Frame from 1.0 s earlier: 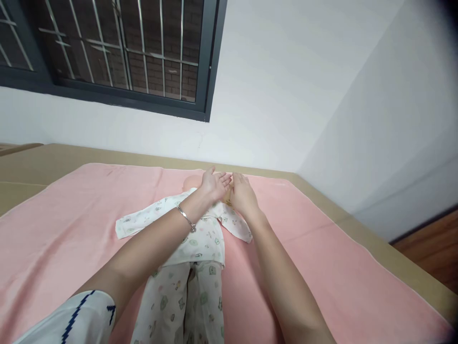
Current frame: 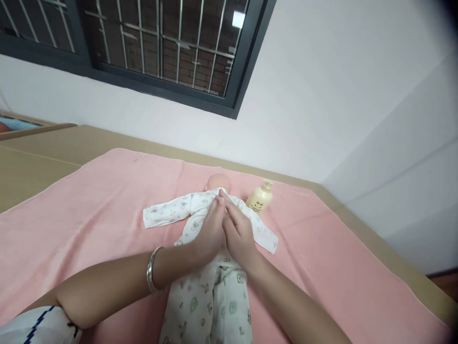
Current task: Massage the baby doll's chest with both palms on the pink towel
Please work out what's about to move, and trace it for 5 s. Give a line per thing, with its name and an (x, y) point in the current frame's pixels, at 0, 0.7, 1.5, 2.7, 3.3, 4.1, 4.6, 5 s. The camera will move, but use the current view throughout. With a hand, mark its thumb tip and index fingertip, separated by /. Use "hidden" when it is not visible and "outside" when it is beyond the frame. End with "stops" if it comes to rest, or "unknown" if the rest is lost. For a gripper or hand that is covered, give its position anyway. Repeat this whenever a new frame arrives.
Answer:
left hand: (220, 199)/(228, 192) (215, 204)/(217, 195) (211, 207)/(215, 198) (213, 205)/(217, 197) (217, 210)/(220, 200) (215, 208)/(217, 196) (217, 202)/(218, 193) (218, 209)/(219, 199)
right hand: (223, 212)/(214, 195) (224, 206)/(220, 196) (220, 203)/(220, 193) (222, 209)/(225, 198) (223, 207)/(225, 197) (222, 206)/(219, 196) (222, 205)/(218, 197) (225, 205)/(225, 193)

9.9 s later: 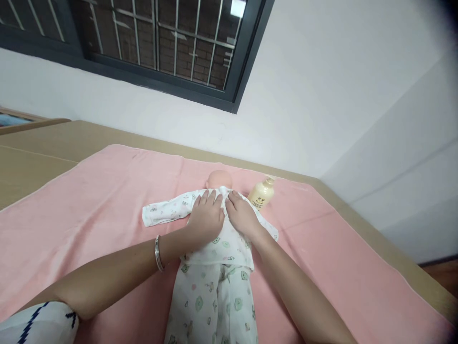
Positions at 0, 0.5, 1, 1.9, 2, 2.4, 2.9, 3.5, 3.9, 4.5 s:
left hand: (220, 208)/(221, 194) (217, 204)/(216, 192) (218, 199)/(217, 189) (213, 199)/(216, 191) (213, 200)/(216, 191) (216, 205)/(218, 194) (253, 168)/(263, 175) (241, 167)/(253, 175) (217, 166)/(238, 169) (215, 167)/(235, 169)
right hand: (228, 198)/(223, 199) (227, 201)/(223, 193) (227, 205)/(223, 195) (219, 204)/(216, 189) (223, 200)/(222, 184) (241, 194)/(231, 181) (275, 187)/(272, 168) (265, 188)/(265, 173) (264, 182)/(264, 172) (233, 184)/(231, 167)

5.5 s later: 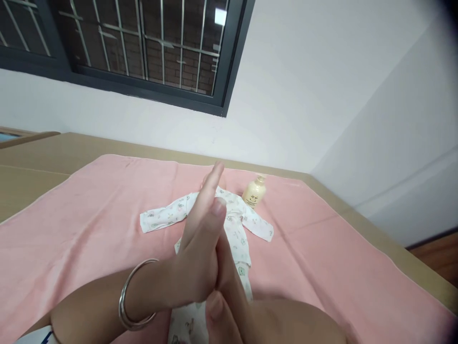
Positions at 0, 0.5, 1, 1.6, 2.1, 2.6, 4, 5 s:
left hand: (219, 197)/(221, 165) (211, 182)/(218, 177) (203, 192)/(210, 190) (209, 201)/(210, 188) (215, 207)/(214, 194) (214, 205)/(210, 194) (215, 207)/(214, 194) (209, 199)/(209, 190)

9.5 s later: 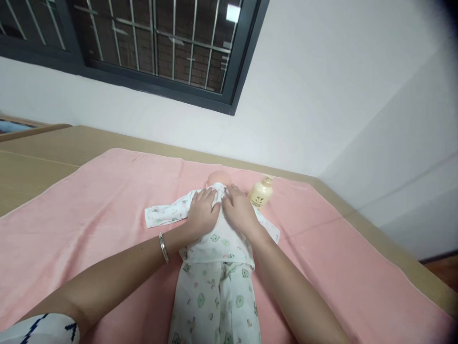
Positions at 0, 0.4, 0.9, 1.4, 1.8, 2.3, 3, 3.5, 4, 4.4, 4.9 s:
left hand: (216, 201)/(216, 190) (212, 199)/(212, 186) (213, 199)/(212, 187) (216, 203)/(218, 193) (247, 172)/(256, 176) (248, 161)/(257, 171) (224, 177)/(239, 183) (238, 194)/(233, 174) (207, 169)/(217, 160) (218, 187)/(219, 180) (213, 195)/(217, 188)
right hand: (227, 195)/(225, 184) (223, 196)/(221, 185) (224, 196)/(221, 184) (222, 207)/(217, 195) (279, 183)/(274, 166) (261, 189)/(262, 174) (242, 184)/(243, 173) (233, 235)/(237, 183) (215, 272)/(215, 196) (222, 200)/(212, 189) (214, 205)/(210, 193)

